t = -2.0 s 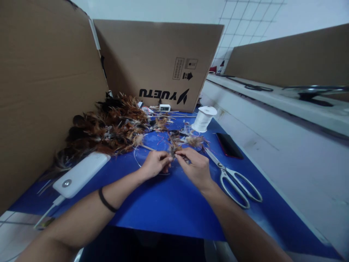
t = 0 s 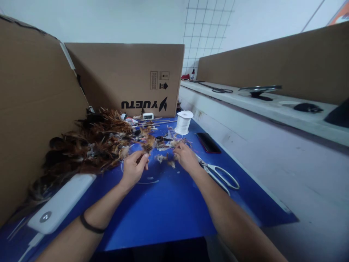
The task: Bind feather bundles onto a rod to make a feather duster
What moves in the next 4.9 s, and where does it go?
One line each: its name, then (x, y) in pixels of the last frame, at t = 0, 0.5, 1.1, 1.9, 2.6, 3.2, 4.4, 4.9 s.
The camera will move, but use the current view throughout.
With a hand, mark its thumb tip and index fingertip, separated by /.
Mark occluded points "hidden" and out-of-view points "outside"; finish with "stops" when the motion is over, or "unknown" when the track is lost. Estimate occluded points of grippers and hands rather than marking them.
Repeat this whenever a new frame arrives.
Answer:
small brown feather bundle: (148, 146) (148, 147) (144, 140) (132, 139) (128, 139) (134, 138) (151, 150) (151, 150)
left hand: (147, 156)/(149, 161) (148, 155)/(149, 161) (144, 153)/(145, 158) (133, 146)/(135, 150) (125, 145)/(128, 150) (137, 149)/(139, 153) (151, 158)/(150, 163) (151, 158)/(150, 164)
right hand: (177, 152)/(172, 153) (199, 133)/(196, 134) (235, 127)/(229, 126) (217, 134)/(217, 127) (143, 151)/(144, 152) (157, 152)/(160, 152) (157, 158)/(159, 156) (158, 161)/(158, 158)

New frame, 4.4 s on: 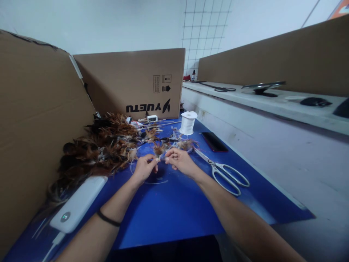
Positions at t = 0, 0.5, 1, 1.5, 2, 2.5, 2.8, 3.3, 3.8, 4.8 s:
small brown feather bundle: (159, 151) (159, 151) (160, 152) (161, 154) (168, 164) (162, 153) (162, 160) (169, 155) (165, 152) (166, 152)
left hand: (160, 159)/(159, 164) (160, 159)/(159, 165) (159, 160)/(159, 167) (157, 162)/(159, 166) (167, 173)/(169, 176) (158, 160)/(160, 163) (160, 166)/(162, 171) (163, 163)/(165, 170) (160, 163)/(163, 167) (161, 156)/(166, 163)
right hand: (165, 159)/(167, 157) (166, 161)/(167, 159) (166, 161)/(165, 159) (166, 162)/(166, 165) (168, 159)/(168, 164) (166, 164)/(166, 166) (165, 164)/(166, 167) (167, 162)/(167, 164) (164, 161)/(164, 163) (165, 159)/(167, 160)

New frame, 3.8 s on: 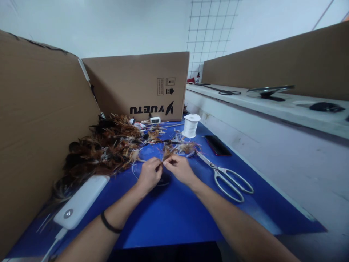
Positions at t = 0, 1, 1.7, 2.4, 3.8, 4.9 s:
small brown feather bundle: (166, 154) (167, 154) (168, 154) (168, 156) (167, 158) (169, 166)
left hand: (162, 165)/(165, 169) (163, 158)/(167, 165) (160, 157)/(161, 161) (163, 161)/(165, 162) (164, 161)/(164, 163) (168, 164)/(164, 164)
right hand: (165, 163)/(165, 165) (166, 161)/(169, 162) (168, 160)/(170, 162) (170, 159)/(173, 161) (166, 163)/(170, 165) (173, 164)/(172, 168)

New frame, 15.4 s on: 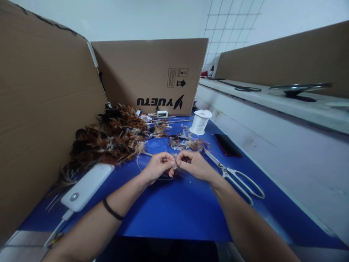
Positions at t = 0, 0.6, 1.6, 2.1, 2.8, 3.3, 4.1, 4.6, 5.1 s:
left hand: (178, 162)/(174, 162) (176, 164)/(172, 163) (171, 160)/(168, 160) (171, 161)/(169, 160) (172, 161)/(168, 158) (172, 161)/(169, 159) (172, 160)/(170, 159) (170, 159)/(169, 158) (170, 160)/(171, 160)
right hand: (178, 163)/(179, 165) (179, 165)/(178, 169) (177, 163)/(174, 162) (175, 162)/(174, 162) (177, 163)/(174, 165) (177, 162)/(175, 161) (174, 160)/(173, 158) (174, 159)/(170, 159) (176, 160)/(174, 163)

